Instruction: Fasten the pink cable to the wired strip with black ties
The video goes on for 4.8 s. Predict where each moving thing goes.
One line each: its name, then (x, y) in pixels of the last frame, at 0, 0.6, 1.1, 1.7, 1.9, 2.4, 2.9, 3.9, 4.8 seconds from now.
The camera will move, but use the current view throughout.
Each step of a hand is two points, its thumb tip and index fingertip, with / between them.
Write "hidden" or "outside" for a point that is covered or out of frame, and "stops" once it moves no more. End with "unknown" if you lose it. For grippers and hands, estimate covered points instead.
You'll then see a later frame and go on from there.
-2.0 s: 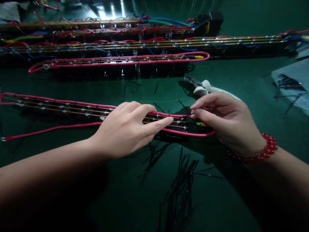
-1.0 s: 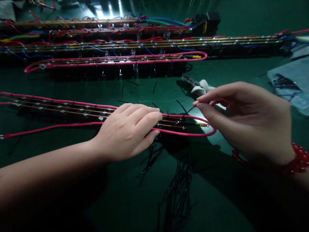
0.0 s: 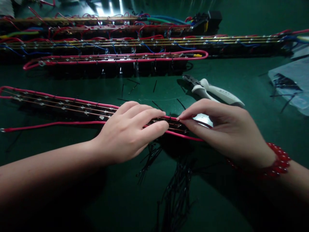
black cable tie: (173, 119) (173, 121) (171, 124) (169, 127) (169, 128) (166, 125) (167, 122) (170, 122) (165, 125)
left hand: (155, 130)/(163, 127) (158, 140)/(158, 138) (162, 139)/(161, 130) (160, 137)/(160, 137) (161, 139)/(159, 141) (160, 137)/(159, 136) (162, 140)/(155, 137) (153, 143)/(148, 146) (162, 145)/(156, 149)
right hand: (183, 120)/(179, 120) (183, 122)/(177, 123) (182, 127)/(176, 127) (177, 129)/(172, 130) (178, 131)/(173, 130) (175, 125)/(168, 128) (171, 120)/(167, 120) (172, 119)/(171, 122) (171, 125)/(168, 127)

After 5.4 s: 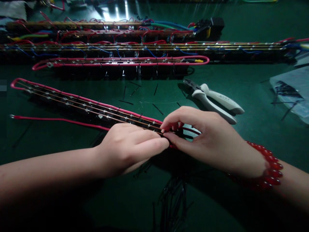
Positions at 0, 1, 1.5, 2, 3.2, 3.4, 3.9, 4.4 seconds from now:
left hand: (157, 145)/(165, 144) (159, 141)/(164, 140) (158, 139)/(162, 139) (156, 139)/(161, 139) (158, 141)/(158, 142) (158, 140)/(153, 143) (155, 138)/(147, 145) (155, 137)/(147, 143)
right hand: (167, 133)/(161, 132) (168, 132)/(186, 135) (171, 131)/(182, 142) (172, 132)/(170, 141) (170, 132)/(181, 143) (170, 131)/(181, 142) (169, 133)/(180, 148) (167, 137)/(177, 151)

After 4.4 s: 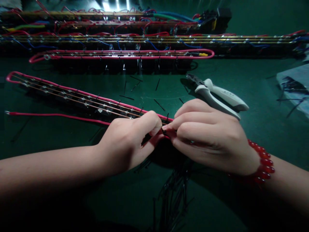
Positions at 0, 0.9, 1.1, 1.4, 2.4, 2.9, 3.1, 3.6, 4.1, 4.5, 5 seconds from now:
left hand: (157, 132)/(149, 139) (155, 133)/(149, 137) (154, 135)/(152, 136) (155, 134)/(154, 132) (155, 132)/(157, 133) (154, 135)/(158, 138) (154, 134)/(158, 137) (154, 134)/(157, 137) (154, 134)/(156, 138) (154, 135)/(156, 138) (157, 134)/(157, 135)

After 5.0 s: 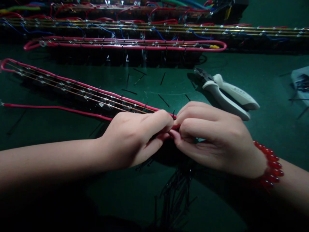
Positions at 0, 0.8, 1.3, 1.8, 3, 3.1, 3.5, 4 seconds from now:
left hand: (162, 132)/(162, 133) (159, 132)/(164, 129) (160, 127)/(159, 130) (162, 127)/(172, 126) (162, 154)/(167, 164) (168, 152)/(168, 161) (164, 147)/(172, 147) (163, 144)/(165, 146)
right hand: (173, 130)/(188, 147) (174, 131)/(187, 147) (171, 136)/(181, 146) (175, 135)/(184, 149) (176, 138)/(177, 142) (178, 137)/(175, 140) (175, 130)/(172, 131) (174, 128)/(177, 135)

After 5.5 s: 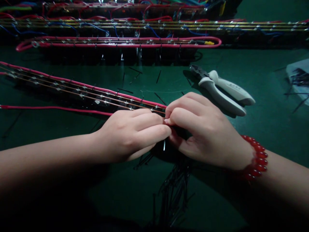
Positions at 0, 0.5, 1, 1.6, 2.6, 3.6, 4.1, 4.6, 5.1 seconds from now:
black cable tie: (165, 140) (164, 142) (165, 142) (166, 137) (166, 138) (165, 129) (166, 132) (166, 132) (166, 128)
left hand: (159, 133)/(165, 132) (158, 134)/(164, 133) (160, 134)/(166, 133) (167, 185)/(166, 169) (160, 163)/(159, 167) (173, 153)/(170, 156) (158, 151)/(158, 158) (160, 152)/(158, 156) (158, 137)/(167, 140)
right hand: (170, 125)/(171, 129) (168, 125)/(169, 128) (168, 125)/(173, 130) (170, 120)/(173, 129) (169, 121)/(171, 127) (165, 123)/(170, 129) (167, 123)/(169, 126) (167, 123)/(167, 126) (168, 136)/(166, 131)

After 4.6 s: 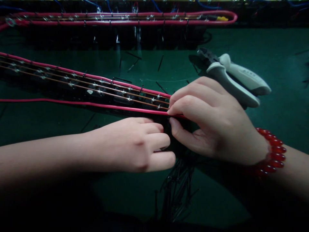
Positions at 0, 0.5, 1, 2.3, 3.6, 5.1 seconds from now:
wired strip with pink cable: (99, 90) (98, 89) (96, 87) (92, 87) (98, 86) (103, 104)
black cable tie: (168, 126) (169, 122) (171, 116) (171, 130) (208, 97) (185, 94)
left hand: (163, 148)/(160, 152) (161, 132)/(170, 135) (157, 122)/(159, 128) (165, 128)/(171, 136) (148, 113)/(154, 92) (160, 121)/(172, 108)
right hand: (171, 115)/(171, 120) (173, 131)/(170, 125) (179, 120)/(176, 128) (171, 136)/(171, 130) (193, 111)/(199, 106) (178, 97)/(181, 97)

